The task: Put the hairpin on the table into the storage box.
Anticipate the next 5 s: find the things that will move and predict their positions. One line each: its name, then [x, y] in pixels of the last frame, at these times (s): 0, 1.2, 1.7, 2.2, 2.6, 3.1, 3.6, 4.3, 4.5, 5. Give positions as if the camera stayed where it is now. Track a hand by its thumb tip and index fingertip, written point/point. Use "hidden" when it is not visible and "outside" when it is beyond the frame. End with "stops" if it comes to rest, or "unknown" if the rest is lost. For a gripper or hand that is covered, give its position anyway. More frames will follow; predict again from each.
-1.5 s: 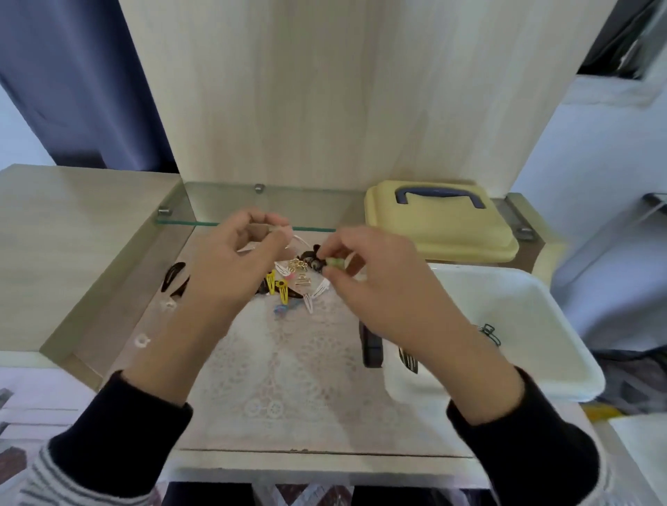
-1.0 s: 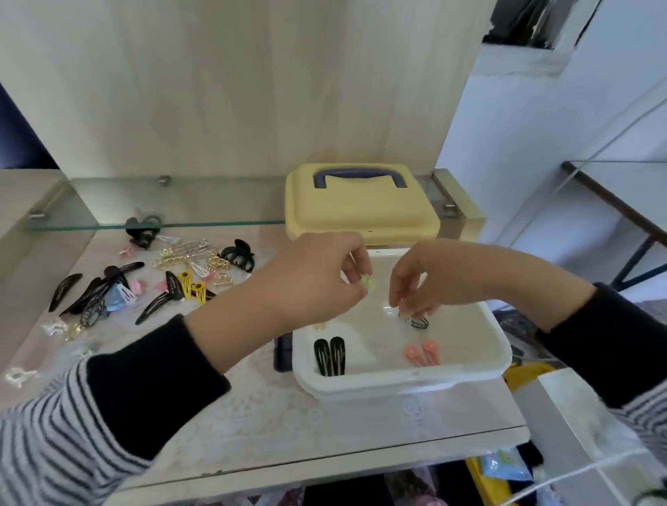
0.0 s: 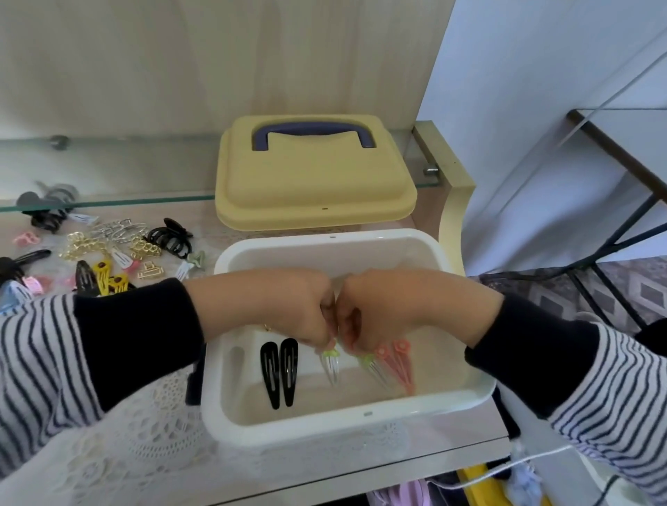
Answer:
green-topped white snap clip: [330, 363] [355, 362] stops
black snap clip: [85, 278] [85, 278] [85, 278] [85, 278] [85, 278] [85, 278] [80, 277] [17, 269] outside outside
blue flower snap clip: [131, 309] [131, 309] [131, 309] [131, 309] [131, 309] [131, 309] [120, 308] [114, 317] [105, 313] [70, 286]
left hand: [328, 345]/[330, 337] [340, 315]/[339, 295] [240, 305]/[258, 271] outside/[0, 286] [37, 331]/[54, 306] [52, 316]/[57, 309] [87, 288]/[75, 296] [10, 264]/[2, 270] outside outside
right hand: [360, 343]/[350, 342] [366, 281]/[365, 291] [314, 263]/[317, 241] [30, 294]/[4, 261] [94, 325]/[94, 291] [110, 331]/[110, 311] [105, 319]/[113, 308] [96, 329]/[93, 320] [87, 323]/[83, 309] [18, 264]/[22, 271]

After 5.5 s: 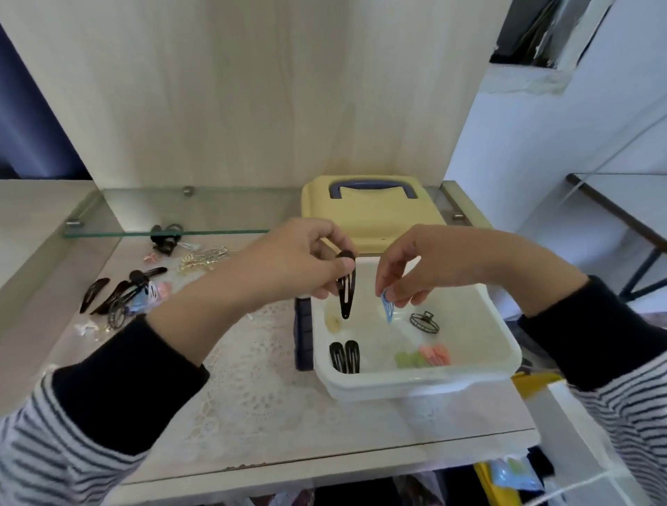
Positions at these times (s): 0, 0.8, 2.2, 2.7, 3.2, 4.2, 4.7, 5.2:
black snap clip: [346, 285] [375, 353] [364, 359] stops
blue flower snap clip: [388, 306] [399, 367] [396, 363] stops
black snap clip: [179, 312] [179, 312] [179, 312] [179, 312] [179, 312] [195, 330] [200, 324] [227, 260]
pale pink-topped snap clip: [235, 311] [235, 311] [235, 311] [235, 311] hidden hidden [234, 328] [265, 243]
left hand: [354, 260]/[357, 256] [378, 337]/[380, 332] [371, 267]/[377, 264] [204, 257]/[214, 240] [179, 324]/[177, 299] [185, 330]/[188, 329] [192, 329]/[195, 328] [226, 266]/[237, 235]
right hand: [386, 296]/[380, 297] [393, 356]/[391, 349] [379, 285]/[381, 292] [275, 248]/[263, 232] [228, 316]/[228, 287] [242, 320]/[249, 311] [233, 326]/[239, 318] [260, 239]/[266, 239]

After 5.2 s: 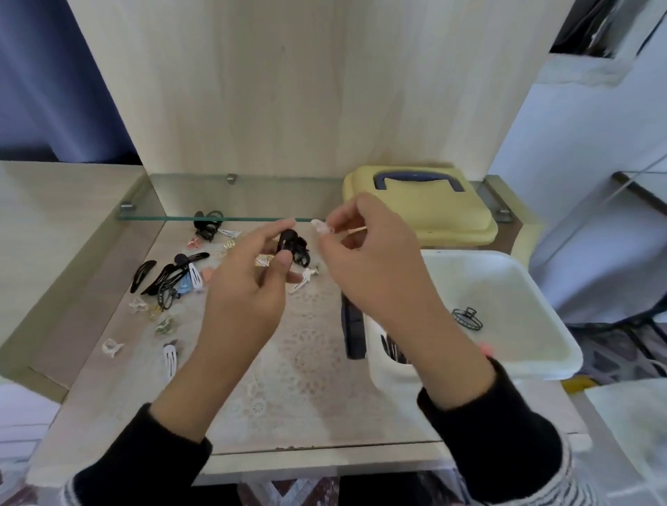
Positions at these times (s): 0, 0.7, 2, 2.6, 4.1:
black snap clip: [286, 245] [424, 311] [399, 354] stops
pale pink-topped snap clip: [331, 228] [454, 298] [466, 356] stops
left hand: [284, 251]/[295, 221] [426, 299]/[434, 301] [390, 314]/[393, 317] [427, 283]/[431, 266] [231, 292]/[230, 272]
right hand: [322, 225]/[327, 226] [450, 307]/[445, 300] [437, 320]/[462, 335] [430, 277]/[430, 284] [269, 295]/[265, 280]

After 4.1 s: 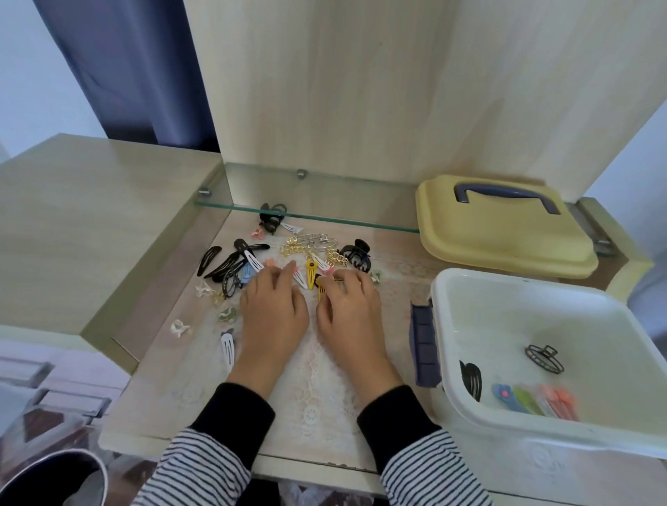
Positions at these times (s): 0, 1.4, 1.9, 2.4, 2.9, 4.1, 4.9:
pink flower snap clip: [298, 276] [299, 283] [297, 277] [320, 261] [488, 274] [493, 394] [493, 394]
yellow sunflower snap clip: [319, 284] [327, 300] [330, 304] [332, 269] [555, 317] [557, 404] [557, 404]
left hand: [291, 290]/[290, 269] [299, 283]/[301, 270] [299, 281]/[302, 268] [311, 268]/[308, 258] [509, 277]/[502, 274] [523, 339]/[516, 337] [302, 239]/[309, 232]
right hand: [328, 298]/[324, 282] [322, 297]/[328, 273] [324, 296]/[326, 290] [338, 279]/[332, 263] [546, 296]/[537, 291] [536, 334]/[533, 342] [355, 242]/[347, 226]

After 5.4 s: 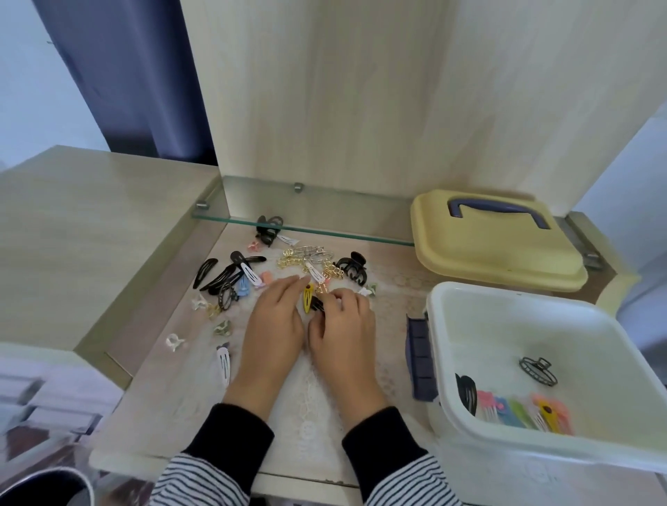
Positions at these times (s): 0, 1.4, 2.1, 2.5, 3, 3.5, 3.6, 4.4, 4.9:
yellow sunflower snap clip: [307, 297] [327, 256] [491, 293] [484, 296] [478, 291] [502, 297] [526, 315] [518, 405] [515, 405]
black snap clip: [317, 304] [365, 279] [536, 357] [510, 374] [464, 401] [465, 394] stops
left hand: [287, 306]/[305, 278] [330, 258]/[330, 241] [492, 292]/[507, 281] [485, 290]/[493, 275] [481, 285]/[482, 269] [504, 290]/[502, 277] [530, 308]/[526, 293] [520, 396]/[514, 381] [550, 370]/[546, 357]
right hand: [321, 316]/[322, 304] [369, 277]/[357, 265] [550, 334]/[543, 337] [520, 348]/[512, 348] [467, 373]/[456, 372] [556, 309]/[537, 307] [575, 295]/[561, 292] [562, 297]/[550, 294] [564, 296]/[554, 299]

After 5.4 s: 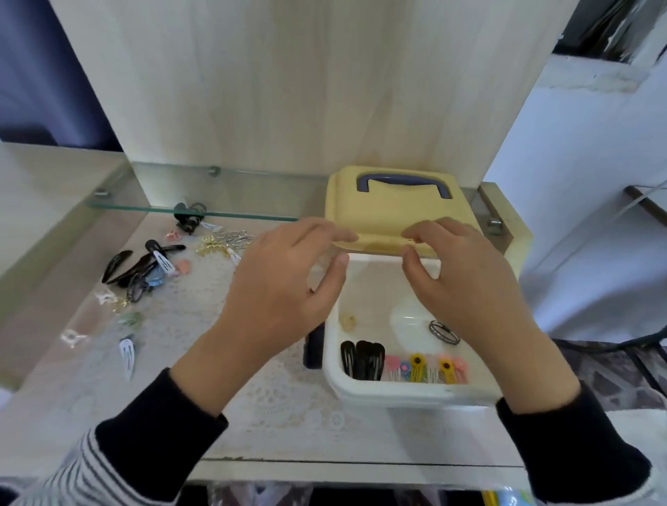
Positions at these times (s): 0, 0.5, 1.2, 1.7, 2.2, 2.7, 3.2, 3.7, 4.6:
small gold hair clip: [242, 275] [242, 275] [242, 275] [240, 285] [236, 286] [201, 275] [229, 234] [398, 291] [380, 323]
white snap clip: [280, 278] [280, 278] [280, 278] [275, 284] [269, 289] [250, 281] [273, 242] [425, 315] [432, 364]
left hand: [342, 251]/[351, 237] [200, 278]/[211, 260] [219, 289]/[236, 264] [234, 289]/[234, 283] [233, 287]/[234, 285] [211, 272]/[210, 270] [252, 234]/[244, 225] [411, 299]/[410, 295] [368, 309]/[375, 308]
right hand: [407, 245]/[404, 234] [241, 264]/[240, 249] [259, 305]/[271, 291] [257, 302]/[268, 279] [268, 291]/[268, 287] [248, 281]/[245, 274] [278, 226]/[278, 216] [430, 314]/[421, 313] [422, 349]/[417, 348]

